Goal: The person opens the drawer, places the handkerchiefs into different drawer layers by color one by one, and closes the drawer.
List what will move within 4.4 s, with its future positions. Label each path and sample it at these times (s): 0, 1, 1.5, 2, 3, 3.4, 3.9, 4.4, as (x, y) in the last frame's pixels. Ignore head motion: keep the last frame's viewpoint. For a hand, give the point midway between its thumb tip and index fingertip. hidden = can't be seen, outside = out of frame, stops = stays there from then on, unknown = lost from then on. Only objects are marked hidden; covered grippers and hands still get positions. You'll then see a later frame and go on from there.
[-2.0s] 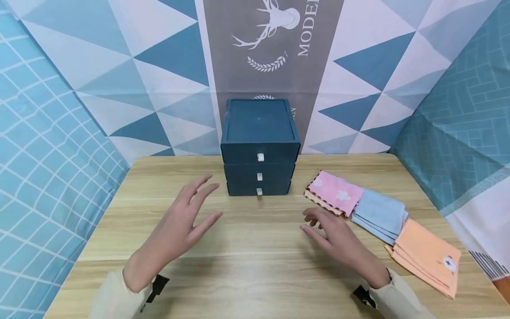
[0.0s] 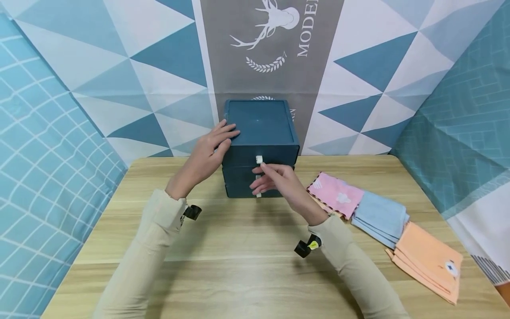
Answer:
dark teal drawer with white tab: (259, 155) (261, 156) (261, 159) (261, 163) (263, 169) (263, 173) (264, 177) (264, 178)
right hand: (252, 168) (253, 166) (254, 170) (255, 177) (256, 188) (256, 194) (256, 204) (254, 210)

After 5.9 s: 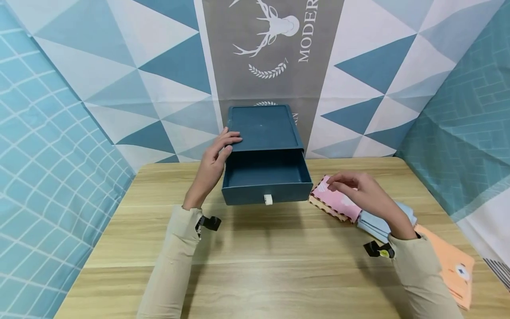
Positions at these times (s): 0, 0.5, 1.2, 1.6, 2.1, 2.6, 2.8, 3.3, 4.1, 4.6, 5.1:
pink patterned handkerchief: (334, 200) (334, 200) (334, 200) (333, 196) (333, 191) (332, 187) (333, 186) (332, 183) (333, 183) (330, 193) (332, 187)
right hand: (327, 186) (339, 184) (345, 188) (346, 189) (344, 182) (342, 178) (346, 179) (344, 176) (340, 173) (336, 192) (340, 186)

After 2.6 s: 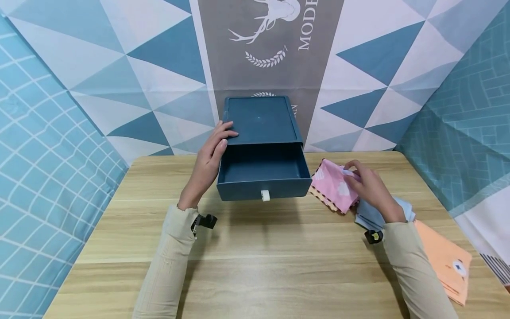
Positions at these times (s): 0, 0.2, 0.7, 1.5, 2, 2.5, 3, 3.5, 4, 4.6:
pink patterned handkerchief: (334, 186) (335, 185) (335, 183) (336, 185) (332, 195) (335, 189) (336, 185) (338, 173) (350, 151) (333, 124)
right hand: (342, 173) (345, 174) (344, 171) (340, 169) (335, 188) (340, 182) (345, 171) (356, 159) (381, 129) (369, 100)

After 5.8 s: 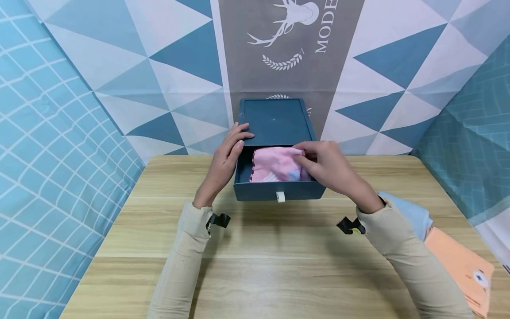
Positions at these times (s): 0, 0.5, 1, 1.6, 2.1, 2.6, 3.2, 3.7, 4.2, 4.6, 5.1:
dark teal drawer with white tab: (280, 180) (280, 180) (280, 180) (280, 180) (280, 180) (280, 180) (279, 178) (280, 177) (279, 176) (279, 172) (279, 168)
right hand: (288, 156) (293, 154) (295, 161) (286, 169) (299, 175) (282, 222) (261, 201) (259, 197) (259, 195) (259, 190) (260, 184)

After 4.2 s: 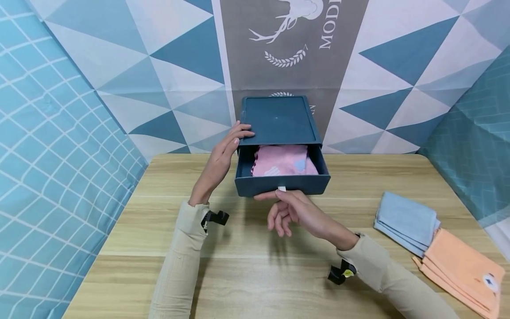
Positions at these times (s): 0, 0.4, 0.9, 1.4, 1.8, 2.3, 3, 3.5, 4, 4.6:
dark teal drawer with white tab: (281, 175) (281, 172) (281, 168) (281, 165) (281, 160) (280, 155) stops
right hand: (261, 195) (261, 189) (262, 184) (262, 179) (262, 175) (263, 168) (263, 179) (264, 197) (264, 183) (270, 187)

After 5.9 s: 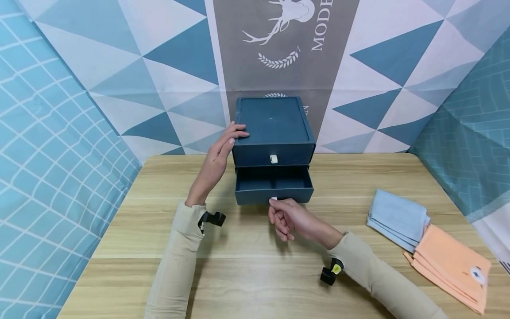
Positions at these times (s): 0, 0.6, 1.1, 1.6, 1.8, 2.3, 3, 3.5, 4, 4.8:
dark teal drawer with white tab: (273, 188) (275, 194) (275, 198) stops
right hand: (267, 214) (270, 227) (269, 238) (266, 241) (266, 246) (298, 248) (352, 213) (397, 192) (408, 190) (415, 208)

